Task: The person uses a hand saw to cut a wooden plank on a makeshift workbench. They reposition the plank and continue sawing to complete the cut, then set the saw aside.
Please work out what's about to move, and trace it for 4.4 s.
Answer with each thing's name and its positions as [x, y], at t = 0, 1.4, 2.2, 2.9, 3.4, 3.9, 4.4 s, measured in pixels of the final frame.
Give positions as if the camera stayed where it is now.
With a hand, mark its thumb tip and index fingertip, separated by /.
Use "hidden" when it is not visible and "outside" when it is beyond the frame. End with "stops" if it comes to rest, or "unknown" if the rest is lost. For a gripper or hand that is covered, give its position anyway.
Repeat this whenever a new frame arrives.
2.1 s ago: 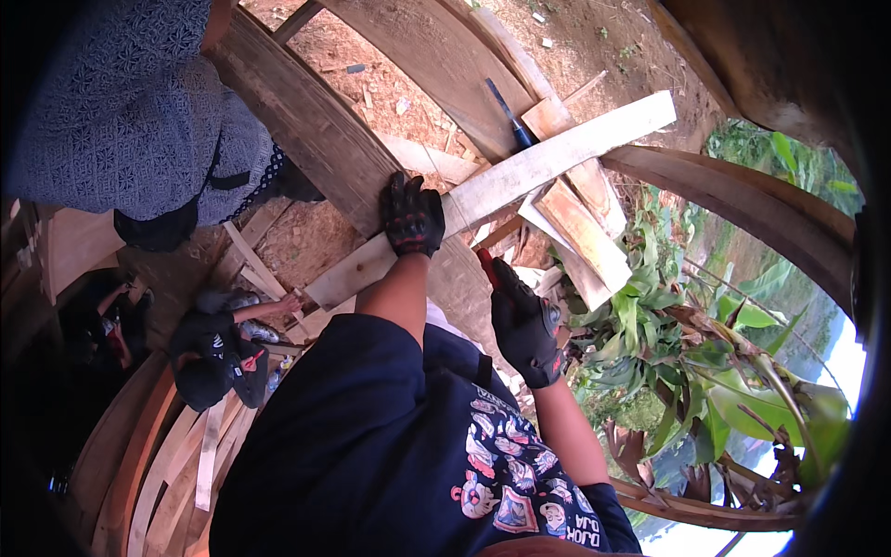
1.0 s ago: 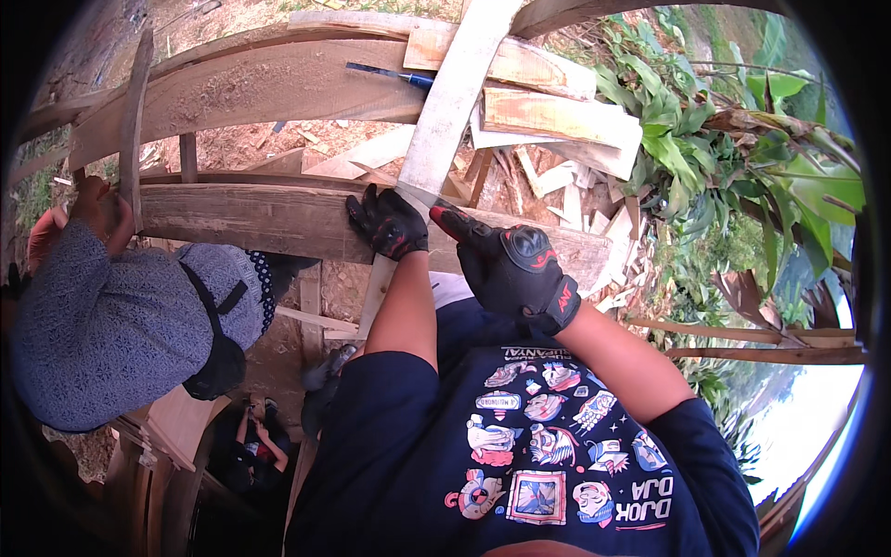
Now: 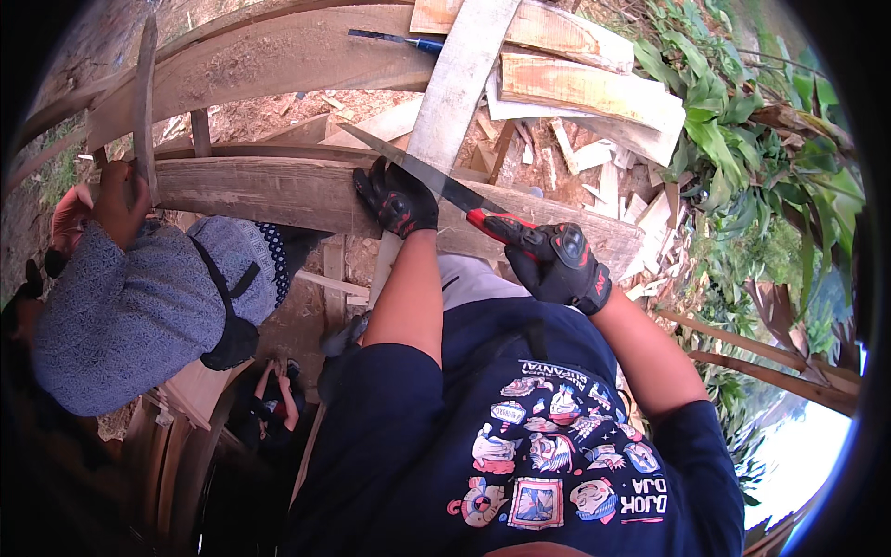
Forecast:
long pale wooden plank: [436, 139] [427, 133] [440, 119] [432, 131] [438, 115] [440, 121] [435, 124]
red-handled hand saw: [445, 188] [401, 178] [392, 190] [415, 199] [395, 187] [394, 192] [465, 236]
right hand: [515, 255]/[490, 214] [447, 225]/[412, 193] [452, 223]/[428, 192] [480, 239]/[450, 207] [454, 216]/[415, 188] [450, 218]/[416, 192] [552, 305]/[528, 259]

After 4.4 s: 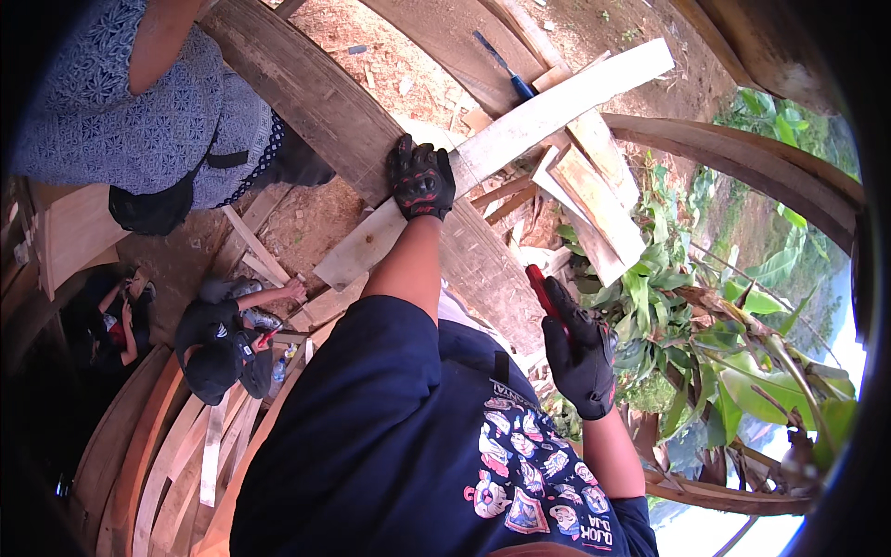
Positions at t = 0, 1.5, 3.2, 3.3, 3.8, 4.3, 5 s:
long pale wooden plank: [482, 153] [489, 161] [495, 157] [495, 156] [495, 166] [493, 158] [488, 166]
red-handled hand saw: [510, 240] [500, 210] [478, 174] [479, 171] [503, 223] [552, 186] [477, 160]
right hand: [550, 323]/[551, 280] [529, 279]/[531, 241] [494, 228]/[497, 193] [497, 226]/[501, 191] [532, 302]/[535, 268] [596, 262]/[592, 232] [494, 212]/[494, 183]

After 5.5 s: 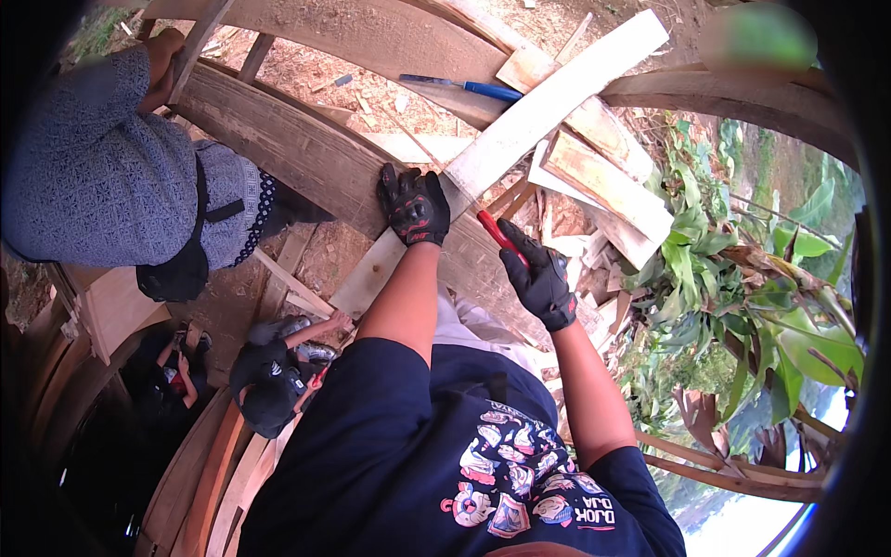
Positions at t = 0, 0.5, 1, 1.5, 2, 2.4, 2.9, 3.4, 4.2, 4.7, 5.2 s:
red-handled hand saw: [471, 203] [488, 245] [512, 270] [478, 222] [452, 182] [457, 183] [449, 177] [472, 193] [457, 209] [467, 211] [465, 204]
right hand: [503, 255]/[504, 222] [531, 326]/[531, 286] [561, 354]/[562, 319] [519, 293]/[519, 257] [484, 218]/[474, 191] [490, 224]/[489, 197] [479, 209]/[479, 187] [521, 252]/[523, 224] [496, 263]/[486, 226] [490, 280]/[497, 236] [496, 268]/[500, 227]

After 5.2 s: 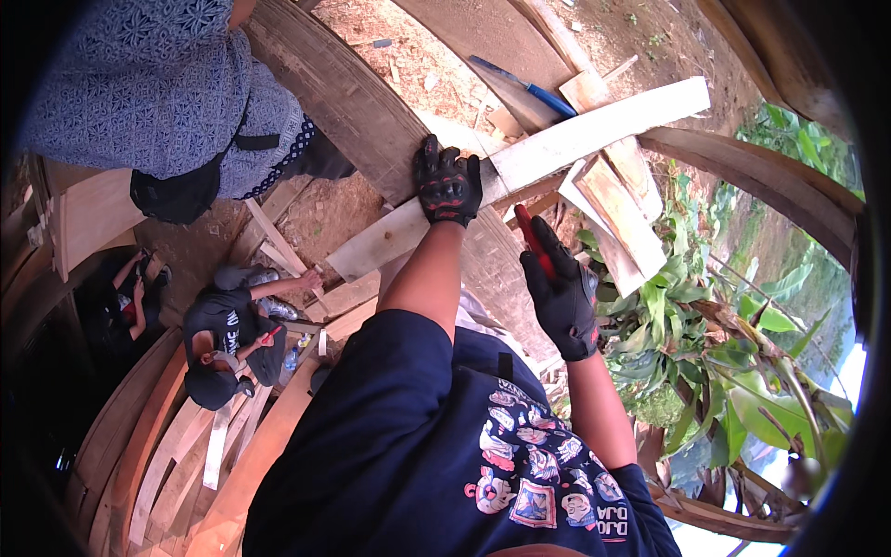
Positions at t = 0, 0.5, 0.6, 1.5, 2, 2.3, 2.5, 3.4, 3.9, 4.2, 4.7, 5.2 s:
long pale wooden plank: [512, 167] [515, 164] [517, 165] [520, 158] [516, 163] [518, 168] [517, 162] [518, 156] [519, 175] [518, 178] [508, 171] [486, 144]
red-handled hand saw: [510, 194] [512, 207] [516, 209] [506, 169] [527, 228] [501, 191] [514, 196] [520, 213] [526, 232] [531, 232] [596, 282] [601, 292]
left hand: [474, 159]/[458, 155] [471, 162]/[461, 161] [468, 160]/[460, 159] [471, 160]/[459, 155] [473, 157]/[458, 155] [473, 164]/[462, 162] [470, 156]/[457, 153] [460, 180]/[460, 156] [471, 207]/[469, 174] [473, 209]/[472, 174] [460, 205]/[461, 171] [444, 181]/[422, 152]
right hand: [525, 262]/[536, 225] [527, 283]/[542, 248] [526, 282]/[541, 244] [540, 203]/[548, 179] [562, 313]/[560, 277] [531, 242]/[525, 210] [539, 251]/[540, 223] [537, 288]/[549, 258] [552, 296]/[560, 269] [571, 296]/[577, 270] [608, 355]/[621, 325] [583, 377]/[597, 354]

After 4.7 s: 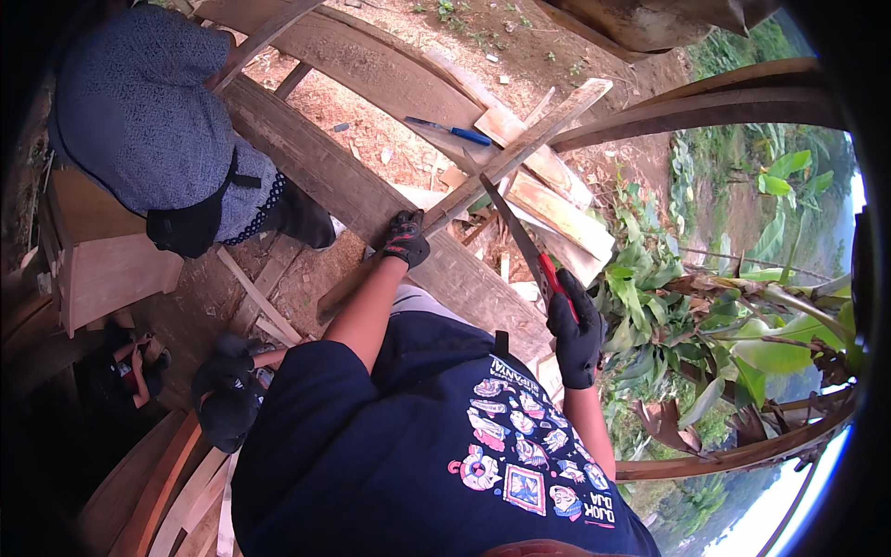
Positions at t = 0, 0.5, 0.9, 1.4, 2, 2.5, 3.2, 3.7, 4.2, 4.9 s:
long pale wooden plank: [454, 203] [432, 186] [436, 185] [419, 146] [506, 145] [664, 270] [625, 372] [473, 360] [397, 355] [391, 223]
red-handled hand saw: [526, 244] [533, 250] [540, 264] [570, 251] [614, 265] [720, 257] [709, 336] [680, 375] [693, 331] [669, 359]
left hand: [421, 239]/[417, 212] [404, 220]/[384, 203] [409, 220]/[402, 201] [406, 168]/[403, 168] [522, 110]/[524, 120] [671, 282]/[687, 272] [542, 355]/[578, 301] [479, 383]/[497, 324] [376, 391]/[365, 349] [373, 250]/[361, 228]
right hand: [557, 297]/[563, 275] [544, 324]/[552, 307] [542, 328]/[554, 313] [568, 315]/[579, 299] [557, 318]/[585, 291] [685, 333]/[681, 320] [722, 423]/[722, 391] [727, 390]/[716, 361] [736, 368]/[719, 344] [702, 403]/[687, 383]

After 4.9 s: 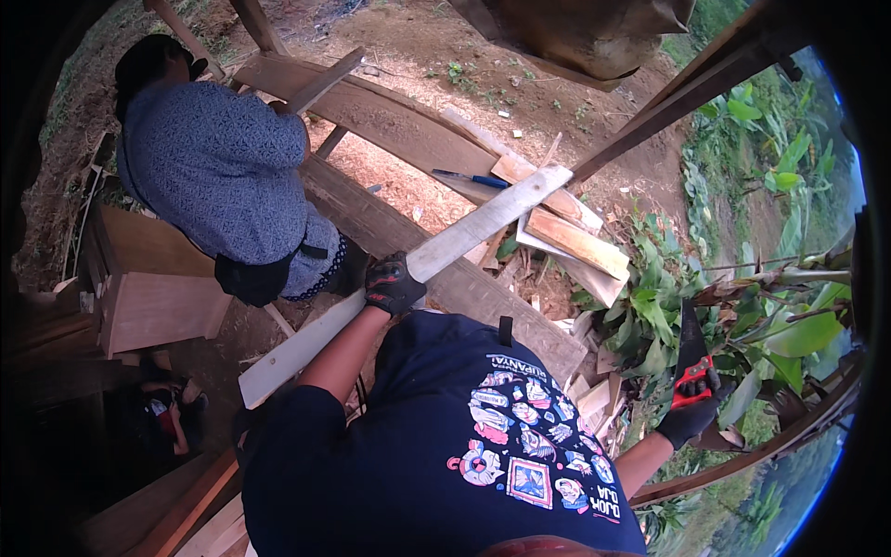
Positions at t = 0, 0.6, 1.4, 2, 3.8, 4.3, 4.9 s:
long pale wooden plank: [429, 259] [435, 255] [453, 250] stops
red-handled hand saw: [692, 351] [687, 347] [575, 261] [484, 226] [464, 214] [521, 271] [509, 225]
left hand: [414, 283]/[403, 265] [430, 271]/[419, 250] [446, 245]/[428, 236] [451, 228]/[439, 241] stops
right hand: [732, 385]/[714, 370] [722, 391]/[710, 379] [610, 322]/[619, 295] [512, 254]/[514, 233] [487, 234]/[484, 217] [560, 311]/[559, 294] [548, 242]/[547, 229]

